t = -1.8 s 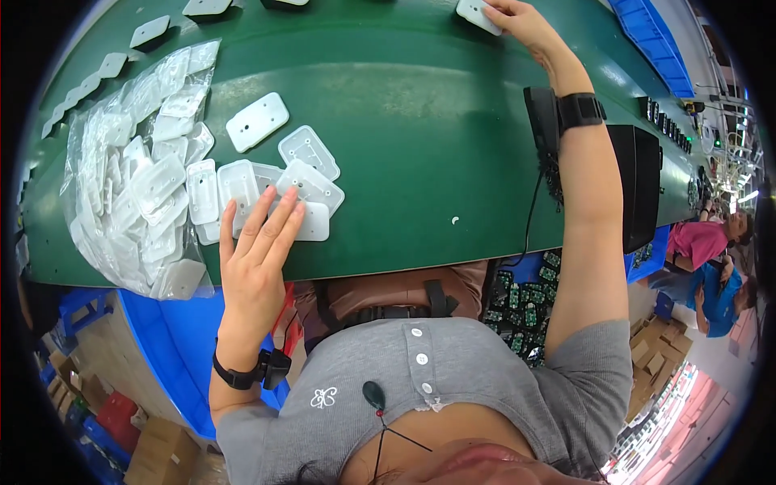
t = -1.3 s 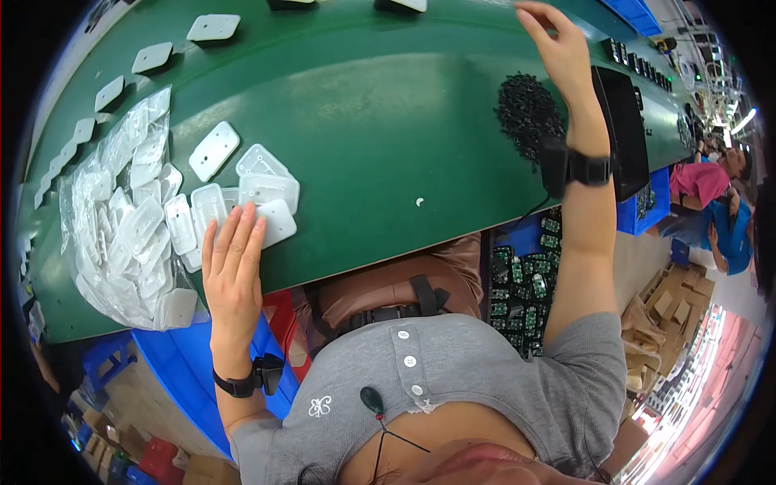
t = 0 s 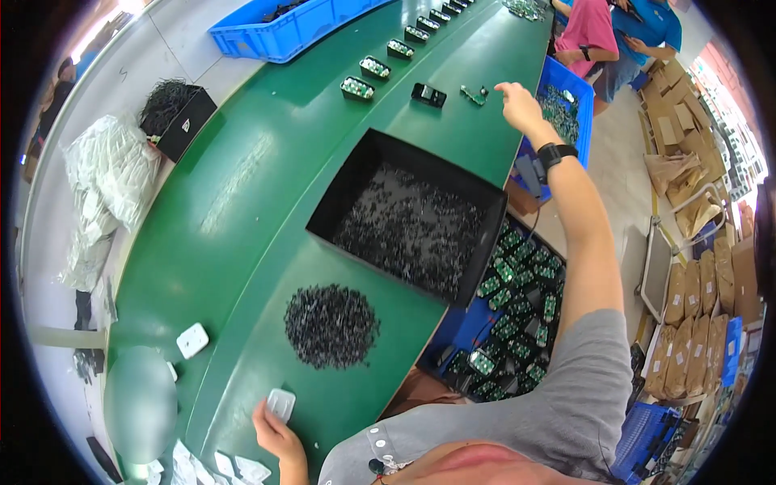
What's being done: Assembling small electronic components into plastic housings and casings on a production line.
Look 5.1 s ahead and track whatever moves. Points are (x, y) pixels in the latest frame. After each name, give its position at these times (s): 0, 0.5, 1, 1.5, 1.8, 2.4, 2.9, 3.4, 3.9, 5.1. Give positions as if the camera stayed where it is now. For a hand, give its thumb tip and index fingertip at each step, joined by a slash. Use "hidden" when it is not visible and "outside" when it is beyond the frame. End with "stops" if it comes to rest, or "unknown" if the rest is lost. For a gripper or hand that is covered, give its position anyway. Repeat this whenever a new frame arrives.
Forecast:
small green circuit board: (473, 95) (471, 70) (432, 90) (512, 92) (531, 112) (563, 151) (526, 168) (504, 39) (504, 39) hidden
black plastic housing: (428, 95) (428, 95) (423, 92) (493, 92) (544, 99) (542, 144) (503, 177) (501, 22) hidden hidden
right hand: (505, 98)/(496, 88) (475, 78)/(476, 77) (424, 94)/(434, 77) (489, 86)/(484, 92) (546, 88)/(536, 89) (545, 143)/(530, 136) (508, 176)/(498, 172) (504, 93)/(510, 97) (550, 225)/(543, 220) outside

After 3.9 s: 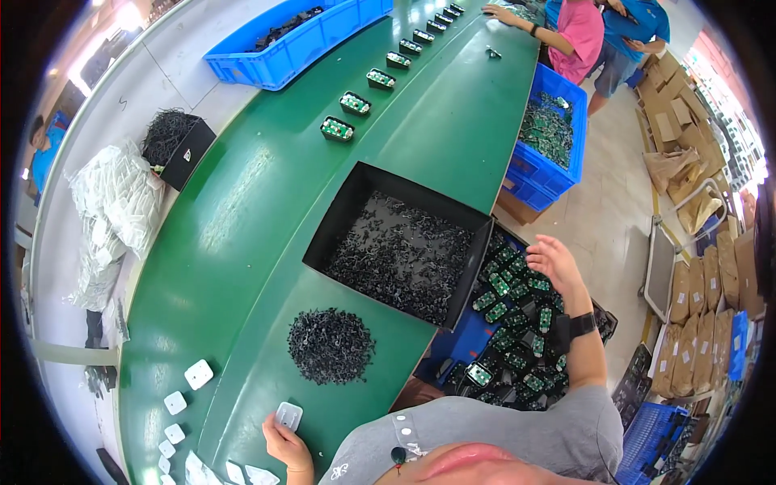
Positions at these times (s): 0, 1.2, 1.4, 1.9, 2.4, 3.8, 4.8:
translucent white plastic cover: (289, 417) (291, 409) (291, 408) (294, 407) (286, 409) (257, 416) (243, 434)
left hand: (275, 423)/(273, 413) (277, 415)/(276, 405) (277, 412)/(276, 403) (279, 410)/(281, 402) (273, 413)/(272, 403) (257, 415)/(244, 402) (235, 432)/(236, 424)
right hand: (542, 240)/(536, 234) outside outside unknown

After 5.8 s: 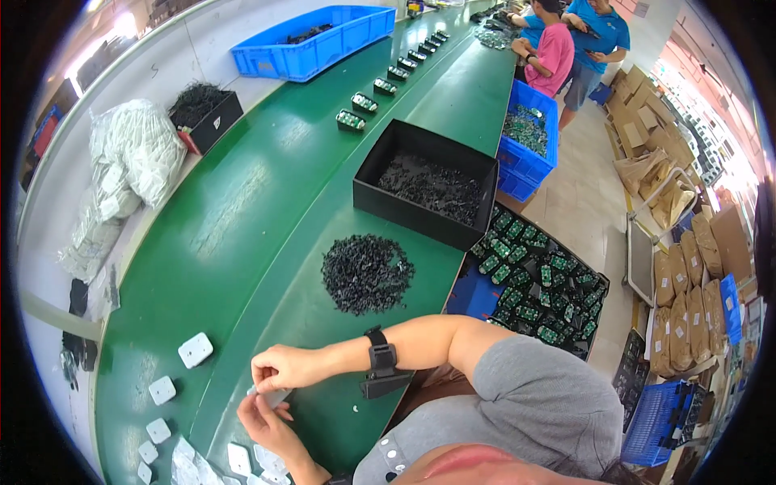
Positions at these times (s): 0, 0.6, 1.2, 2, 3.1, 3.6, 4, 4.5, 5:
translucent white plastic cover: (273, 394) (273, 396) (276, 389) (280, 387) (281, 384) (257, 391) (259, 392) (252, 393) (261, 390)
tiny black plastic button: hidden hidden hidden hidden hidden (238, 384) (244, 390) (251, 396) (246, 370)
left hand: (254, 395)/(256, 391) (259, 395)/(258, 391) (260, 394)/(257, 387) (263, 392)/(261, 385) (265, 391)/(264, 383) (251, 396)/(236, 384) (251, 396)/(254, 387) (249, 401)/(251, 395) (254, 399)/(259, 392)
right hand: (261, 389)/(263, 383) (263, 388)/(266, 383) outside outside outside (242, 380)/(244, 372) (251, 377)/(252, 370) (259, 392)/(262, 384) (255, 368)/(257, 360)

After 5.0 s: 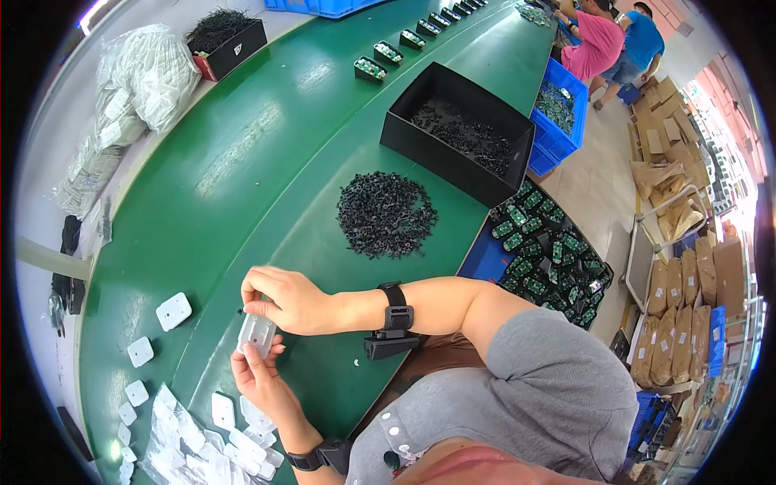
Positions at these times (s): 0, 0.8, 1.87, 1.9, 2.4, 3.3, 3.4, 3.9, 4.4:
translucent white plastic cover: (255, 336) (258, 319) (255, 331) (254, 328) (265, 344) (277, 348) (282, 345) (275, 343) (321, 347)
black housing with circuit board: (370, 70) (370, 70) (370, 70) (370, 70) (370, 70) (280, 116) (252, 162) (317, 336) (316, 315)
tiny black plastic button: (240, 312) (259, 323) (253, 342) (252, 339) (257, 342) (267, 341) (268, 341) (274, 341) hidden
left hand: (245, 345)/(251, 337) (264, 332)/(263, 318) (257, 341)/(264, 333) (252, 342)/(257, 333) (235, 340)/(239, 331) (292, 357)/(263, 323) (292, 359)/(270, 324) (286, 358)/(256, 329) (319, 370)/(303, 341)
right hand: (250, 310)/(254, 300) (268, 312)/(267, 305) (265, 341)/(268, 316) (262, 340)/(266, 316) (256, 317)/(250, 281) (289, 126)/(281, 105) (261, 178)/(243, 151) (328, 336)/(308, 317) (334, 313)/(321, 291)

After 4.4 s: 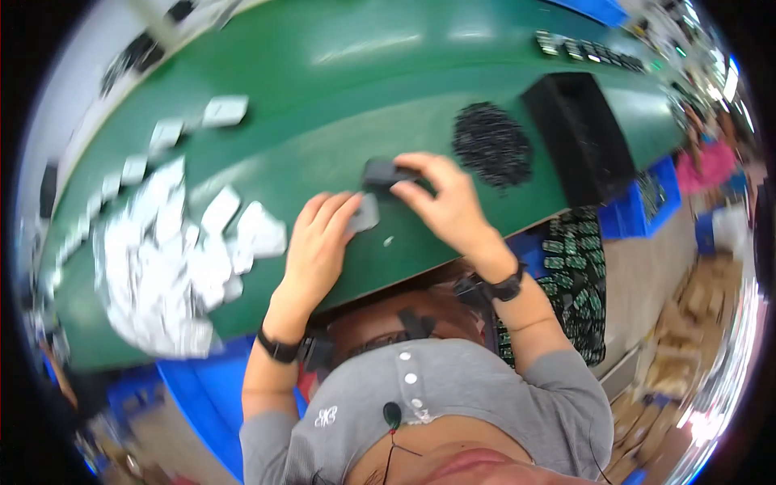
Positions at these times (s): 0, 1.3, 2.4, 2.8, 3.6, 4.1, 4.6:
translucent white plastic cover: (361, 213) hidden (304, 70) (286, 75) stops
translucent white plastic cover: (221, 210) (221, 210) (231, 209) (229, 208) (345, 195) (347, 194) (333, 185)
black housing with circuit board: (388, 175) (351, 205) (299, 81) (283, 91) stops
left hand: (344, 232)/(355, 193) (341, 222)/(328, 199) (223, 238)/(216, 213) (210, 229)/(213, 216) (335, 188)/(343, 186) (344, 194)/(347, 190) (328, 184)/(325, 169)
right hand: (401, 187)/(405, 161) (365, 201)/(358, 167) (304, 64)/(306, 55) (669, 446)/(640, 478) (506, 137)/(516, 121) (476, 116)/(481, 116) (369, 120)/(381, 115)

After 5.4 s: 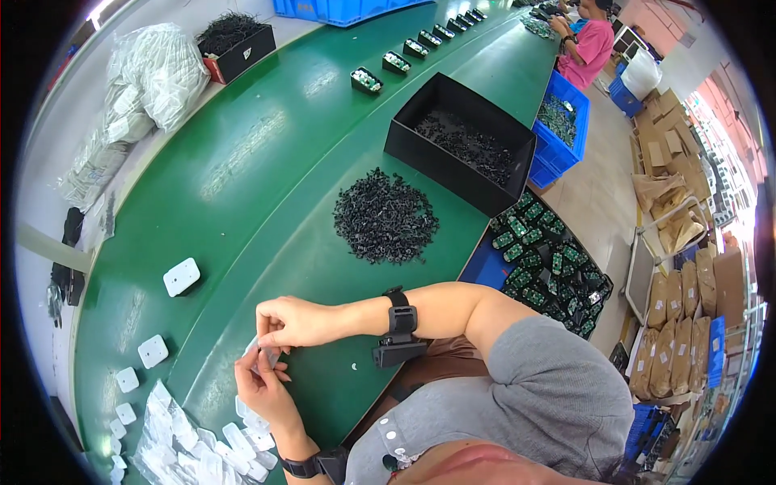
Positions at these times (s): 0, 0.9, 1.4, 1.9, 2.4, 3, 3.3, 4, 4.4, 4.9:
translucent white plastic cover: (259, 352) (258, 331) (264, 339) (264, 341) (288, 355) (300, 358) (292, 377) (271, 358) (260, 346) (206, 225)
black housing with circuit board: (366, 81) (366, 81) (366, 81) (366, 81) (350, 158) (327, 323) (297, 370) (289, 369) (236, 374) (201, 258)
tiny black plastic button: hidden (262, 339) (259, 340) (257, 342) (284, 351) (302, 356) hidden hidden hidden hidden
left hand: (257, 352)/(257, 348) (264, 346)/(262, 338) (260, 347)/(263, 344) (243, 352)/(243, 339) (294, 350)/(262, 338) (304, 376)/(285, 353) (289, 391)/(271, 368) (302, 378)/(278, 361) (276, 373)/(262, 365) (257, 458)/(237, 439)
right hand: (261, 342)/(270, 341) (267, 335)/(270, 329) (265, 340)/(258, 317) (260, 330)/(262, 310) (342, 83)/(346, 73) (345, 313)/(325, 288) (323, 348)/(297, 339) (311, 352)/(282, 336) (266, 347)/(246, 318) (200, 223)/(203, 214)

